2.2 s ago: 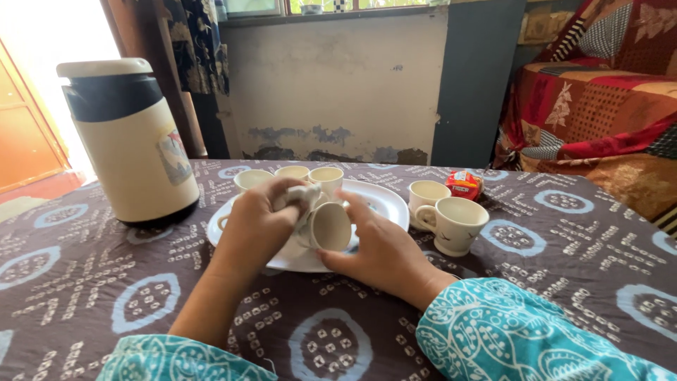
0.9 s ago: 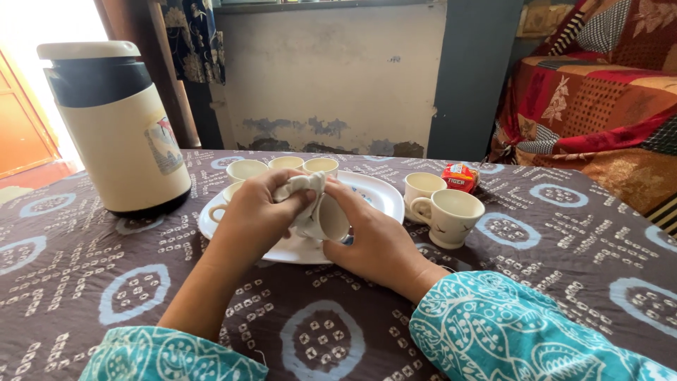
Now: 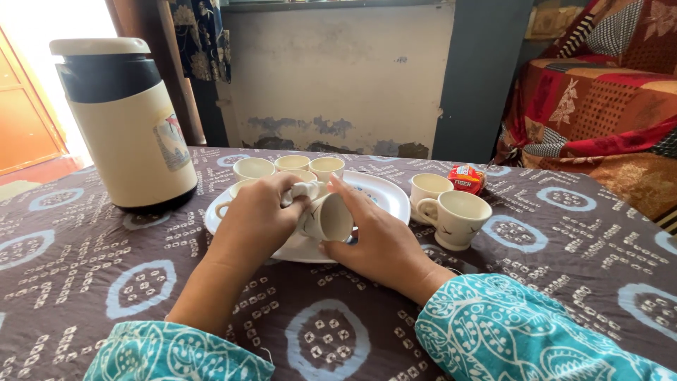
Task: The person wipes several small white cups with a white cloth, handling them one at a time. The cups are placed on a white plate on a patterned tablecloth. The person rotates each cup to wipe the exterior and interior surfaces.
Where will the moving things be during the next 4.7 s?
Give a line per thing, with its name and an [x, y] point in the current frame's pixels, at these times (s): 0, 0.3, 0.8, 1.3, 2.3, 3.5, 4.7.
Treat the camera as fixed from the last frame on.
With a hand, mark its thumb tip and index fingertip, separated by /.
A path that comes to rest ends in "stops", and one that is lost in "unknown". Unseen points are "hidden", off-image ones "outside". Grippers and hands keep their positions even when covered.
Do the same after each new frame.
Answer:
white cup with dark markings: [327, 218] [329, 221] [326, 219] [329, 214] [335, 204] [337, 195] [344, 189]
white wiping cloth: [303, 193] [317, 190] [305, 196] [300, 190] [317, 174] [306, 183] [310, 185]
left hand: [307, 201]/[301, 185] [324, 188]/[325, 174] [309, 190]/[309, 178] [305, 200]/[303, 187] [327, 176]/[326, 161] [309, 189]/[309, 162] [318, 191]/[310, 172]
right hand: [325, 251]/[334, 176] [319, 248]/[331, 184] [319, 248]/[329, 190] [336, 241]/[319, 184] [322, 234]/[345, 174] [327, 224]/[339, 159] [345, 221]/[346, 156]

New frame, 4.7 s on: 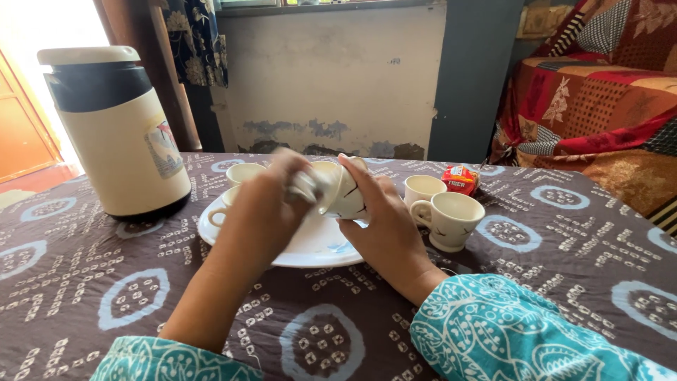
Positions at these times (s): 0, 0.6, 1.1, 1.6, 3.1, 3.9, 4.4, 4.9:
white cup with dark markings: [342, 190] [344, 202] [346, 189] [350, 186] [323, 167] [306, 193] [323, 185] [319, 180]
white wiping cloth: [307, 186] [312, 219] [302, 190] [321, 200] [297, 185] [274, 178] [299, 179] [281, 176]
left hand: [315, 193]/[307, 174] [322, 218]/[328, 227] [284, 172]/[305, 177] [306, 156]/[327, 207] [299, 155]/[304, 164] [302, 168]/[310, 181] [321, 178]/[314, 169] [300, 152]/[316, 182]
right hand: [343, 222]/[343, 157] [363, 222]/[322, 172] [358, 219]/[337, 157] [330, 227]/[343, 152] [332, 194]/[337, 166] [321, 221]/[324, 176] [354, 165]/[329, 199] [319, 199]/[332, 154]

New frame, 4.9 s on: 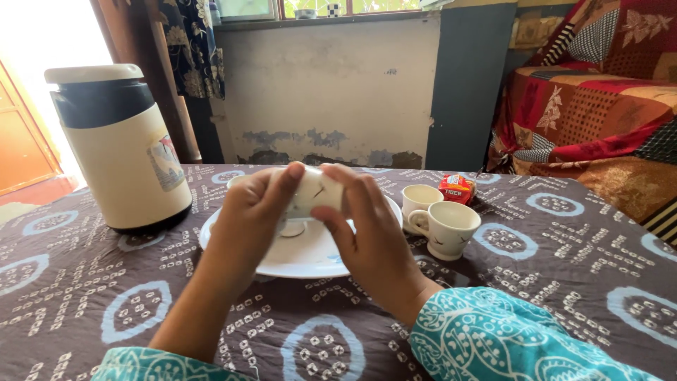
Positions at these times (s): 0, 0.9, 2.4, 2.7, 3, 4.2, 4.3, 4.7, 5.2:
white cup with dark markings: [315, 194] [311, 190] [343, 208] [342, 215] [345, 220] [344, 212] [344, 212] [341, 210] [337, 205]
white wiping cloth: [277, 190] [288, 193] [312, 211] [317, 230] [319, 255] [318, 229] [320, 231] [323, 231] [305, 214]
left hand: [296, 167]/[312, 195] [317, 182]/[294, 197] [315, 220]/[313, 192] [325, 229]/[324, 212] [326, 234]/[334, 236] [325, 227]/[336, 210] [331, 226]/[341, 207] [325, 206]/[343, 210] [289, 208]/[305, 201]
right hand: [315, 213]/[327, 169] [335, 187]/[314, 192] [374, 184]/[358, 204] [372, 186]/[358, 203] [374, 186]/[355, 205] [366, 183]/[359, 193] [367, 182]/[358, 191] [368, 181]/[356, 191] [368, 183]/[355, 184]

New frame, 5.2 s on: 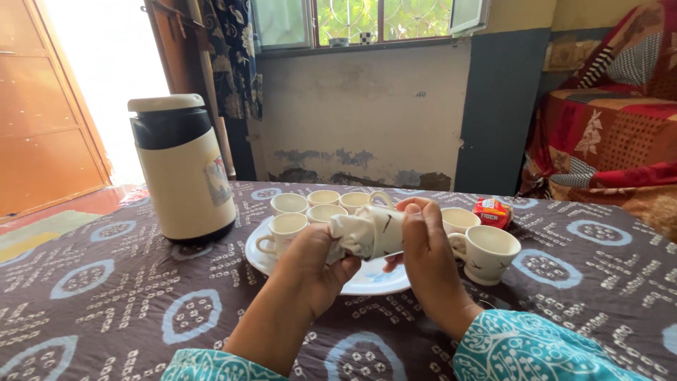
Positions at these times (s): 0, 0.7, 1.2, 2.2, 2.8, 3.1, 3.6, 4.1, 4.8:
white cup with dark markings: [384, 230] [395, 233] [381, 223] [398, 223] [384, 215] [394, 221] [390, 224] [391, 237] [388, 221]
white wiping cloth: [351, 236] [382, 250] [358, 234] [373, 241] [356, 214] [372, 244] [372, 256] [371, 265] [351, 218]
left hand: [337, 230]/[352, 225] [404, 238]/[392, 235] [364, 205]/[376, 223] [390, 227]/[397, 236] [376, 212]/[372, 201] [386, 220]/[388, 210] [366, 227]/[363, 216] [377, 240]/[377, 259] [346, 213]/[350, 222]
right hand: [415, 210]/[401, 211] [430, 211]/[402, 219] [406, 209]/[398, 206] [436, 201]/[399, 216] [421, 197]/[374, 229] [424, 200]/[392, 225] [424, 202]/[396, 214] [425, 207]/[399, 216] [421, 212]/[405, 214]

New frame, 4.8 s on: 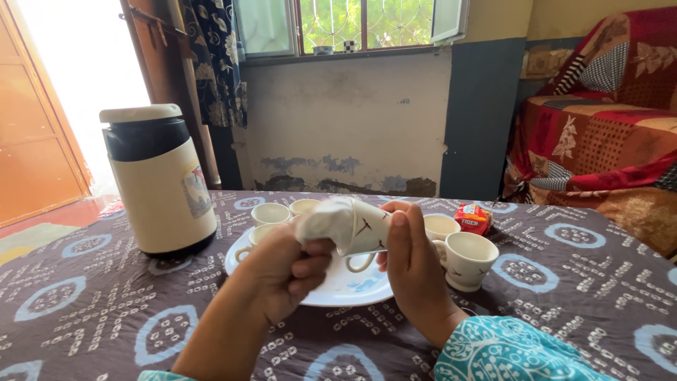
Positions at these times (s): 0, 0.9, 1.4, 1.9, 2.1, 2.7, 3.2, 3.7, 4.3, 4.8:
white cup with dark markings: [365, 228] [375, 230] [369, 227] [365, 232] [364, 234] [381, 222] [389, 221] [388, 226] [387, 224] [376, 221]
white wiping cloth: [327, 225] [352, 251] [349, 236] [343, 238] [338, 251] [348, 227] [358, 247] stops
left hand: [322, 220]/[326, 230] [360, 203]/[372, 236] [372, 249]/[360, 229] [379, 234]/[348, 218] [339, 207]/[357, 242] [348, 241]/[350, 218] [366, 239]/[370, 240] [361, 249]/[365, 227] [378, 256]/[370, 231] [378, 233]/[367, 233]
right hand: [397, 218]/[382, 219] [407, 215]/[383, 217] [411, 202]/[362, 235] [398, 209]/[372, 222] [395, 209]/[372, 217] [418, 200]/[385, 212] [423, 201]/[393, 213] [427, 202]/[395, 219] [425, 202]/[391, 217] [414, 205]/[386, 211]

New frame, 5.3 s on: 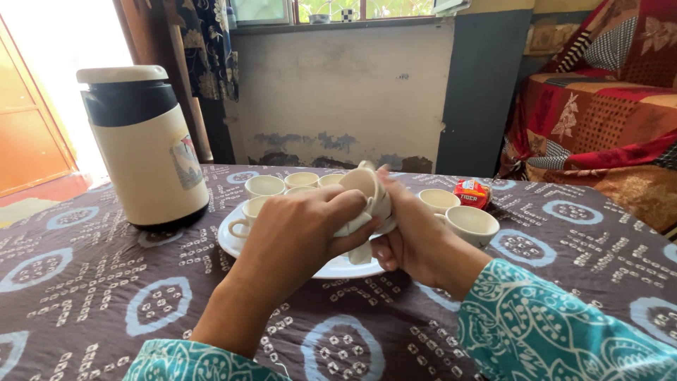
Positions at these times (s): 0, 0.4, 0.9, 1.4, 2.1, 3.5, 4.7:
white cup with dark markings: [367, 198] [365, 193] [355, 201] [378, 187] [348, 200] [462, 246] [455, 246]
white wiping cloth: [358, 231] [361, 230] [335, 195] [363, 210] [324, 199] [394, 246] [373, 238]
left hand: [374, 227]/[349, 215] [382, 214]/[346, 220] [337, 174]/[335, 197] [381, 191]/[357, 191] [337, 178]/[331, 189] [415, 240]/[383, 237] [389, 229]/[363, 223]
right hand: [387, 170]/[361, 214] [380, 193]/[387, 179] [378, 187]/[364, 192] [416, 173]/[383, 198] [341, 224]/[344, 157] [456, 269]/[479, 246] [461, 275]/[456, 231]

